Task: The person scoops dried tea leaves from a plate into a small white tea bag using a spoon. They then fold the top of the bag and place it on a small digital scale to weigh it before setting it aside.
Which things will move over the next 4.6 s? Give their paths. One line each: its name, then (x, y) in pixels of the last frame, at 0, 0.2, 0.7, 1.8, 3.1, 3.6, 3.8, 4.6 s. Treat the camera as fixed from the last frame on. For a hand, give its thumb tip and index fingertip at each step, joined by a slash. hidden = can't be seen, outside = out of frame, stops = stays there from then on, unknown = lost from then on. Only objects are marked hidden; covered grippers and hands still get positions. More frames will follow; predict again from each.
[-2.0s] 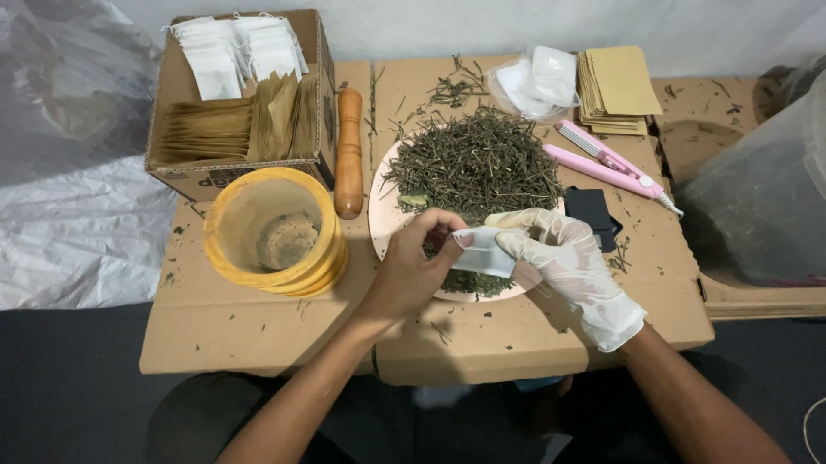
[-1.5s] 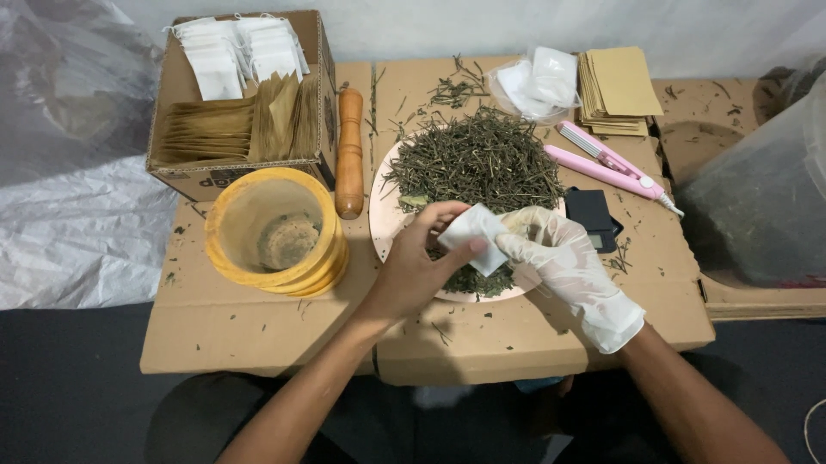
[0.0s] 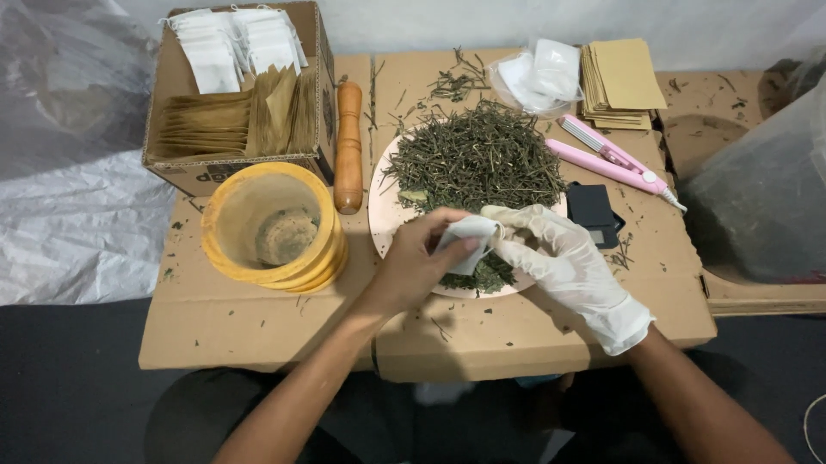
left hand: (483, 244)/(482, 223) (497, 266)/(488, 236) (494, 261)/(491, 223) (481, 264)/(507, 224) (484, 256)/(487, 221) (482, 255)/(486, 217) (485, 257)/(483, 216) (488, 234)/(479, 227)
right hand: (483, 239)/(488, 220) (490, 244)/(495, 235) (484, 250)/(492, 245) (480, 254)/(489, 253) (486, 247)/(491, 246) stops

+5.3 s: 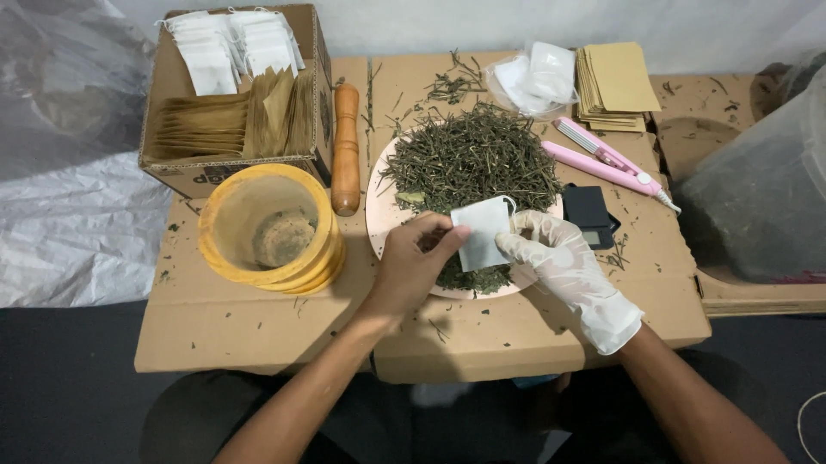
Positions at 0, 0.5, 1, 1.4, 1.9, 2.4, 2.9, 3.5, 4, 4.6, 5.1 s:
filled white tea bag: (481, 233) (500, 224) (510, 227) (499, 220) (485, 224) (491, 236) (455, 214) stops
left hand: (469, 233)/(459, 242) (479, 238)/(472, 235) (482, 244)/(478, 236) (486, 249)/(475, 243) (470, 245)/(463, 249) (493, 252)/(486, 251) (460, 230)/(453, 222) (468, 228)/(459, 229) (469, 232)/(460, 231) (463, 233)/(451, 234) (462, 232)/(455, 228)
right hand: (499, 249)/(498, 241) (467, 260)/(472, 238) (474, 257)/(486, 245) (485, 256)/(490, 244) (495, 251)/(498, 242) (487, 239)/(497, 234) (591, 212)/(596, 198) (593, 231)/(597, 212) (589, 220)/(606, 195) (558, 237)/(593, 184) (580, 230)/(616, 181)

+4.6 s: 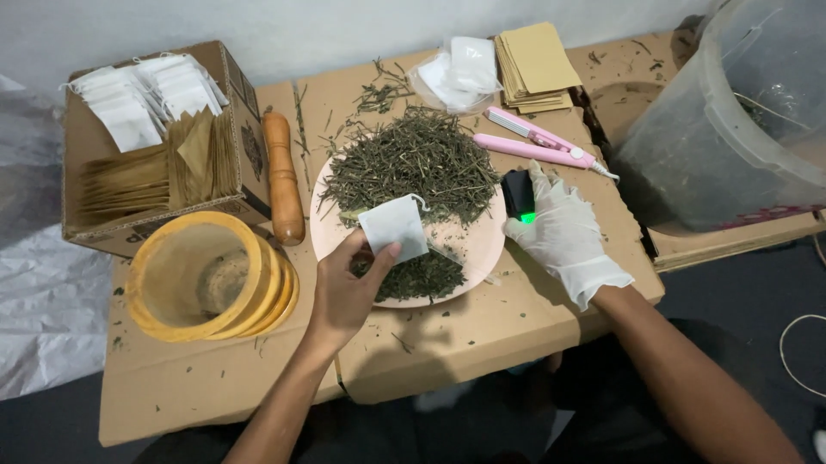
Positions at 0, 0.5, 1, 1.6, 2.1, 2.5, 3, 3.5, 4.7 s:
filled white tea bag: (392, 229) (393, 231) (393, 231) (394, 231) (395, 232) (395, 233) (397, 233) (421, 247) (553, 170)
small black digital scale: (521, 197) (540, 192) stops
left hand: (401, 244)/(394, 246) (399, 244)/(396, 239) (398, 243)/(397, 238) (400, 246)/(396, 245) (401, 243)/(398, 242) (399, 246)/(399, 243) (401, 245)/(401, 243) (419, 254)/(422, 251) (403, 267)/(400, 235)
right hand: (509, 225)/(534, 167) (527, 214)/(553, 160) (538, 203)/(545, 161) (532, 190)/(539, 156) (542, 213)/(540, 172) (545, 195)/(545, 174) (533, 204)/(534, 178) (428, 257)/(432, 211) (580, 154)/(595, 131)

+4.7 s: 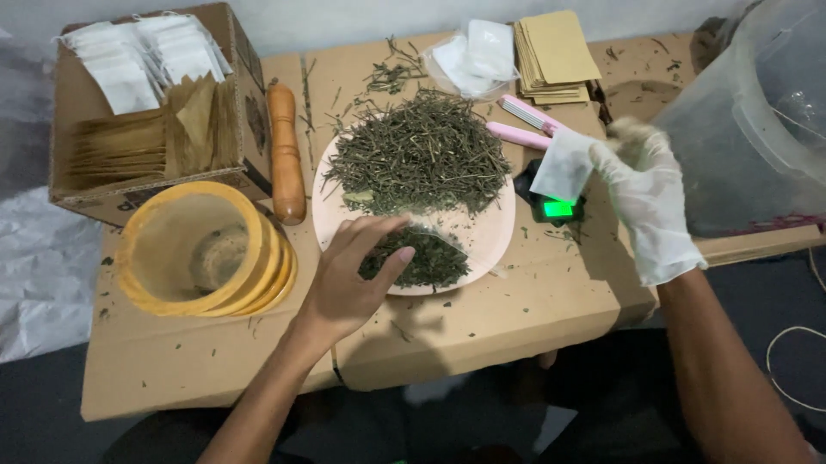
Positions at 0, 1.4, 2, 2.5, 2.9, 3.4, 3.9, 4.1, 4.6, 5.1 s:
filled white tea bag: (565, 165) (560, 173) (481, 147) (220, 41) (145, 10) (173, 35) (208, 47) (203, 40) (189, 38) (195, 43)
left hand: (408, 254)/(406, 221) (414, 237)/(414, 216) (402, 236)/(412, 204) (236, 65)/outside (161, 23)/(116, 24) (201, 86)/(160, 16) (210, 101)/(190, 38) (206, 95)/(179, 25) (188, 71)/(167, 23) (150, 51)/(167, 55)
right hand: (594, 150)/(613, 127) (569, 158)/(592, 161) (498, 137)/(501, 135) (229, 40)/(240, 39) (178, 10)/(160, 8) (204, 62)/(187, 58) (235, 73)/(229, 57) (221, 55)/(223, 42) (220, 43)/(214, 40) outside

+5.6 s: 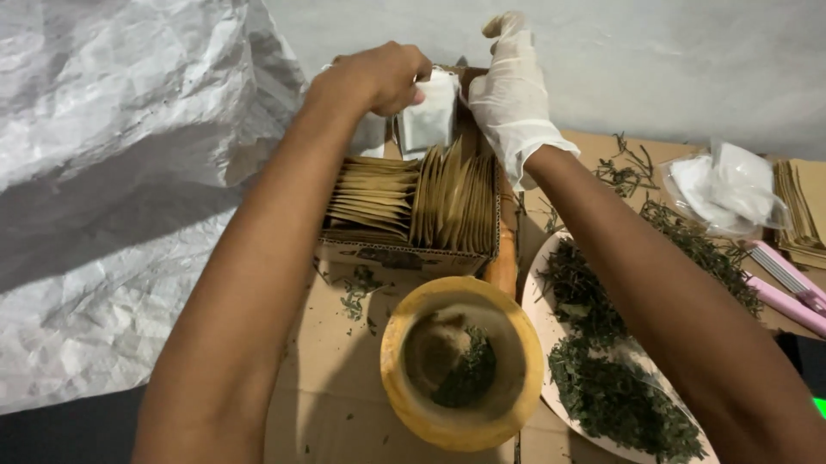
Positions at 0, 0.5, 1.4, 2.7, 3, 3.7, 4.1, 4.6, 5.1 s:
clear plastic pack of white tea bags: (725, 191) (725, 191) (725, 191) (725, 191) (725, 191) (778, 206) (757, 204) (755, 199) (743, 204)
left hand: (420, 97)/(425, 72) (412, 119)/(405, 117) (402, 107)/(389, 111) (657, 227)/(652, 214) (706, 191)/(722, 175) (735, 200)/(770, 181) (721, 200)/(759, 185) (718, 201)/(756, 177) (709, 192)/(733, 186)
right hand: (490, 85)/(487, 33) (445, 112)/(446, 102) (421, 158)/(427, 149) (673, 232)/(672, 233) (777, 231)/(772, 221) (742, 213)/(754, 207) (735, 206)/(733, 201) (731, 196)/(722, 194) (756, 189)/(749, 189)

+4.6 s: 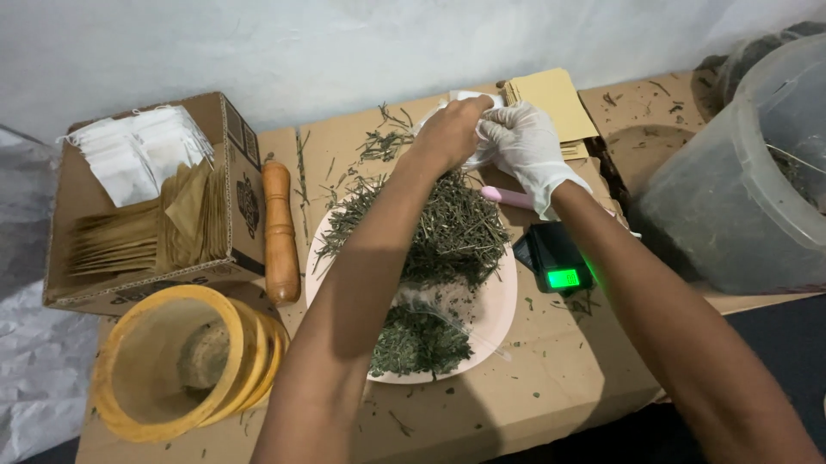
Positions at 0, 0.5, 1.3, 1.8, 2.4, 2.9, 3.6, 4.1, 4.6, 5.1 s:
empty white tea bag: hidden (491, 126) (531, 92) (489, 207) (414, 294) (421, 294) (408, 310) (405, 318) (403, 327) (419, 328)
clear plastic pack of white tea bags: (465, 128) (468, 134) (469, 128) (444, 141) stops
left hand: (471, 136)/(491, 106) (472, 130)/(490, 118) (444, 115)/(456, 123) (482, 183)/(476, 175) (417, 309)/(412, 273) (427, 308)/(429, 297) (409, 316)/(408, 310) (405, 317)/(410, 308) (409, 322)/(419, 312) (422, 331)/(427, 309)
right hand: (475, 129)/(471, 130) (487, 117)/(485, 118) (567, 70)/(556, 72) (520, 190)/(519, 187) (444, 294)/(443, 288) (436, 300)/(440, 290) (425, 306)/(432, 284) (412, 342)/(408, 315) (403, 349)/(402, 323) (417, 340)/(413, 309)

